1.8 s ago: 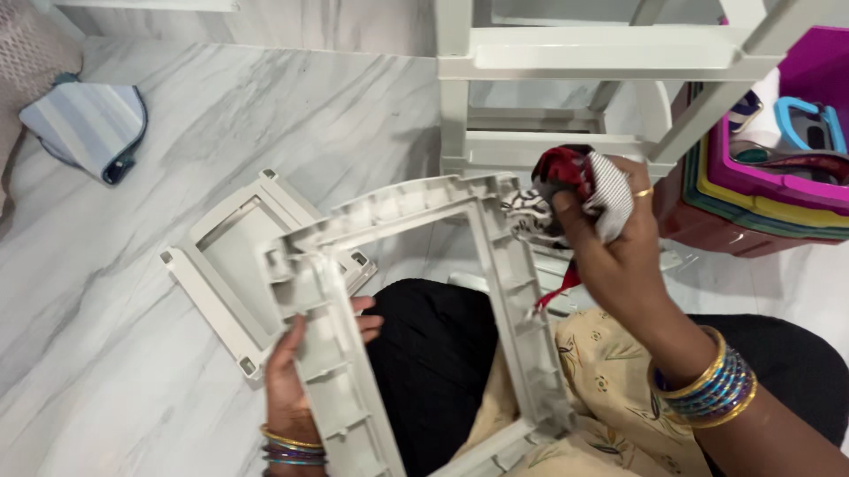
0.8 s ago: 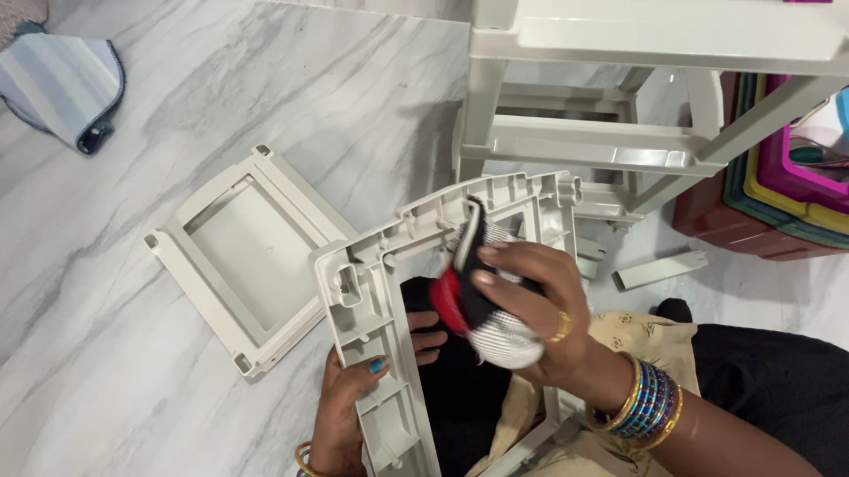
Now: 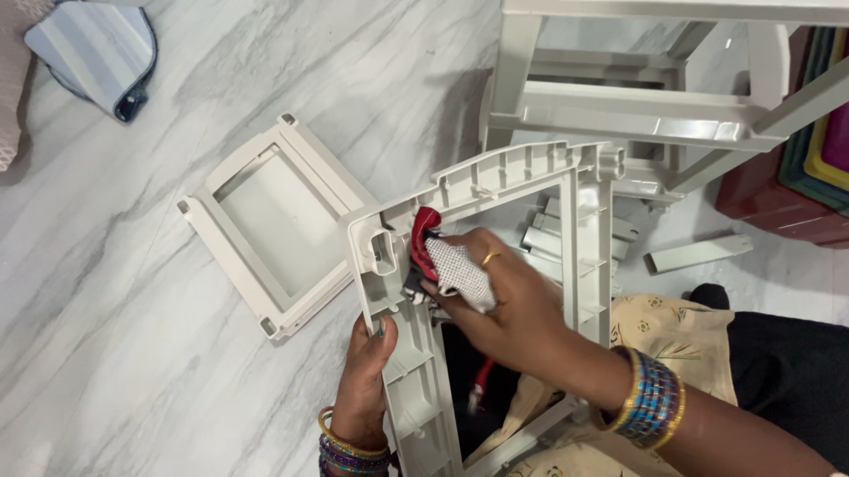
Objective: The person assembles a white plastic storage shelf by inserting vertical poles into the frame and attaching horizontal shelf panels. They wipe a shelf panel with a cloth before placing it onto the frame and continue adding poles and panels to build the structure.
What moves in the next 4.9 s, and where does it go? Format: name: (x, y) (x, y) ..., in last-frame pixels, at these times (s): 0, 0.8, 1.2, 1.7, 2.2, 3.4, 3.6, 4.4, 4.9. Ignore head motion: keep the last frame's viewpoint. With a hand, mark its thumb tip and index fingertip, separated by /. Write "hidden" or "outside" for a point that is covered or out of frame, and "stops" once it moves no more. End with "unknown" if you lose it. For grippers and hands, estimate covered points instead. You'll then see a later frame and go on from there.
white plastic shelf frame panel: (488, 318) (475, 322) (474, 325) (478, 307) (476, 314) (479, 304) stops
red, black and white checked cloth: (444, 265) (448, 370) (471, 348) (480, 240) (544, 239) (583, 235) (579, 239) (578, 256) (591, 210)
left hand: (388, 312)/(408, 296) (368, 301)/(392, 255) (374, 312)/(405, 265) (402, 355)/(432, 304) (401, 354)/(427, 298) (416, 371)/(432, 302) (408, 370)/(429, 297) (408, 365)/(419, 293) (416, 369)/(433, 298)
right hand: (444, 300)/(446, 249) (482, 406)/(445, 373) (515, 389)/(473, 342) (506, 256)/(471, 220) (562, 276)/(549, 226) (584, 264)/(579, 223) (594, 272)/(566, 233) (591, 266)/(590, 257) (605, 243)/(592, 196)

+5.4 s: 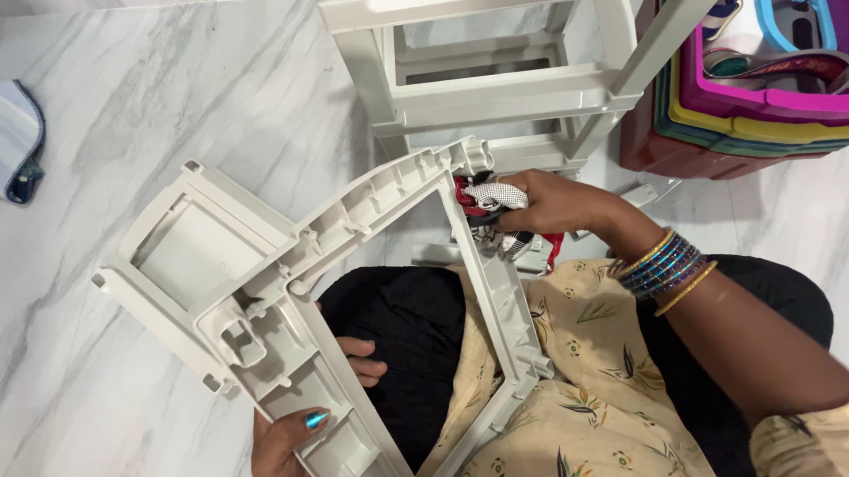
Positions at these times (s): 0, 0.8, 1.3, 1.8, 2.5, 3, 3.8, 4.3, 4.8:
white plastic shelf frame panel: (377, 325) (373, 321) (375, 323) (372, 317) (360, 324) (357, 317) (202, 313) (211, 318) (205, 306)
red, black and white checked cloth: (494, 209) (539, 266) (502, 285) (504, 278) (516, 321) (520, 324) (437, 289) (441, 315) (444, 286)
left hand: (317, 416)/(324, 321) (303, 399)/(308, 306) (307, 404)/(304, 306) (302, 393)/(304, 305) (298, 406)/(295, 315) (301, 395)/(301, 315) (58, 438)/(65, 368) (98, 440)/(101, 374) (105, 445)/(117, 379)
right hand: (496, 230)/(483, 215) (542, 275)/(534, 253) (530, 324)/(514, 302) (534, 297)/(495, 264) (527, 352)/(514, 331) (551, 337)/(515, 304) (481, 317)/(435, 290) (478, 347)/(429, 315) (458, 310)/(436, 290)

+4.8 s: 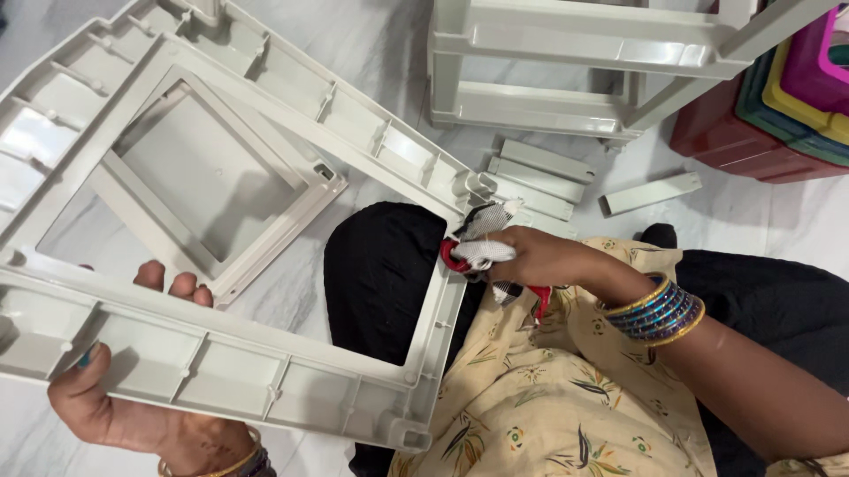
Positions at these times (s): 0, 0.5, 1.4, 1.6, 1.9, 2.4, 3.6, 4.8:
white plastic shelf frame panel: (225, 219) (232, 213) (223, 231) (230, 231) (238, 233) (222, 229) (227, 231) (425, 275)
red, black and white checked cloth: (480, 248) (470, 264) (477, 212) (480, 221) (456, 316) (488, 308) (498, 334) (428, 274)
left hand: (100, 354)/(116, 283) (127, 356)/(121, 289) (148, 353)/(146, 286) (151, 352)/(152, 281) (162, 346)/(160, 278) (109, 351)/(122, 285) (127, 336)/(137, 277) (316, 264)/(341, 229)
right hand: (493, 276)/(469, 251) (497, 310)/(464, 259) (497, 253)/(475, 211) (499, 264)/(488, 243) (464, 382)/(472, 340) (510, 340)/(477, 306) (500, 360)/(462, 332) (442, 348)/(430, 292)

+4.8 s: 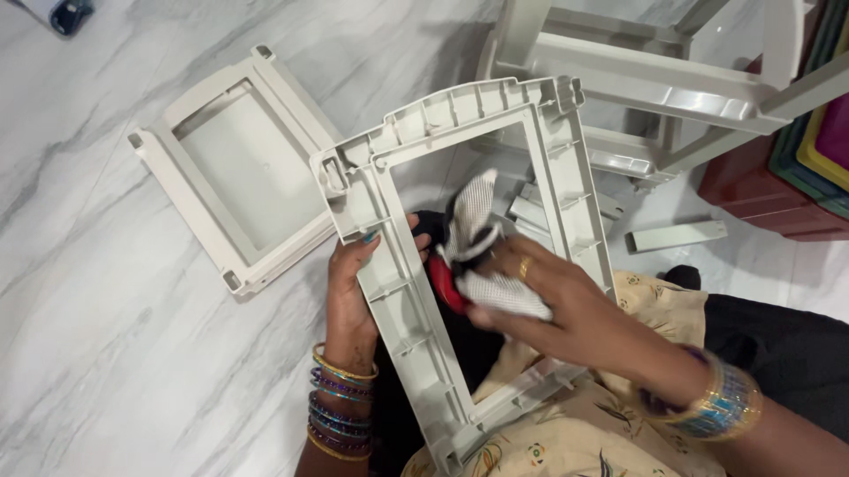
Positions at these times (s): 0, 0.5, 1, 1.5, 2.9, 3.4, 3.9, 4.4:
white plastic shelf frame panel: (464, 265) (476, 248) (466, 266) (471, 252) (475, 235) (478, 239) (475, 248) (481, 240)
red, black and white checked cloth: (475, 258) (420, 193) (451, 319) (475, 392) (463, 136) (557, 102) (570, 240) (582, 336)
left hand: (369, 242)/(391, 215) (357, 233)/(401, 226) (343, 234)/(395, 206) (352, 233)/(398, 205) (373, 230)/(412, 203) (387, 233)/(417, 207) (379, 230)/(412, 211) (392, 234)/(422, 209)
right hand: (482, 326)/(475, 275) (428, 247)/(408, 191) (477, 377)/(438, 334) (497, 438)/(490, 420) (461, 189)/(443, 142) (548, 130)/(548, 100) (551, 265)/(555, 240) (576, 341)/(579, 323)

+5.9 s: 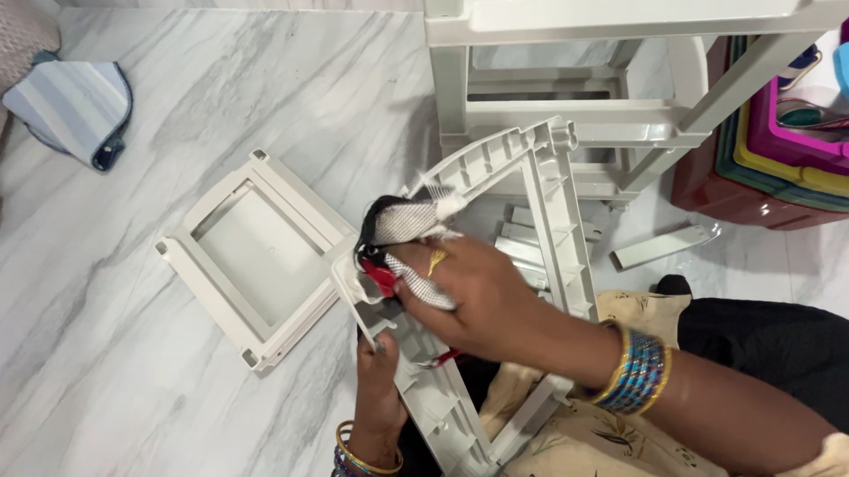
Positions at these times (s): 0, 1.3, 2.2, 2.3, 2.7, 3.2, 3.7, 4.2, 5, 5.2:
white plastic shelf frame panel: (471, 298) (464, 302) (461, 301) (463, 302) (455, 308) (463, 302) (457, 307) stops
red, black and white checked cloth: (402, 249) (394, 302) (422, 350) (416, 337) (413, 349) (417, 330) (466, 387) (434, 385) (448, 364) (452, 385)
left hand: (384, 330)/(403, 305) (369, 349)/(406, 304) (360, 343)/(416, 300) (364, 335)/(411, 299) (346, 335)/(424, 293) (370, 334)/(418, 304) (359, 343)/(418, 290) (356, 325)/(404, 281) stops
right hand: (409, 297)/(399, 255) (399, 351)/(389, 320) (437, 392)/(404, 354) (419, 383)/(399, 337) (454, 410)/(405, 378) (435, 360)/(428, 343) (460, 373)/(443, 371) (451, 441)/(417, 405) (472, 405)/(448, 382) (488, 439)/(456, 411)

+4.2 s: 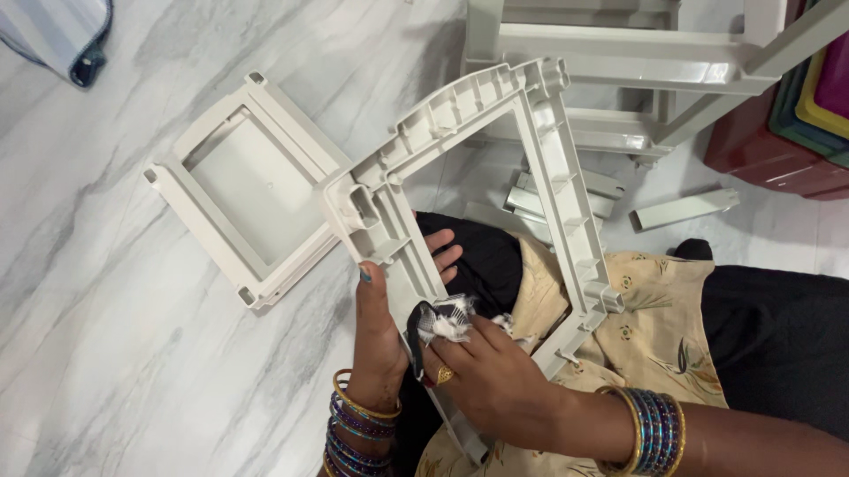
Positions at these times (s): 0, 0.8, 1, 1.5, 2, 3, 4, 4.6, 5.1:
red, black and white checked cloth: (442, 331) (456, 312) (458, 333) (462, 381) (462, 405) (483, 316) (426, 272) (424, 265) (517, 292)
right hand: (456, 389)/(423, 350) (478, 355)/(456, 330) (492, 389)/(461, 359) (505, 415)/(481, 401) (503, 427)/(478, 422) (505, 327)/(487, 289) (449, 294)/(417, 253) (448, 300)/(420, 245) (535, 278)/(501, 250)

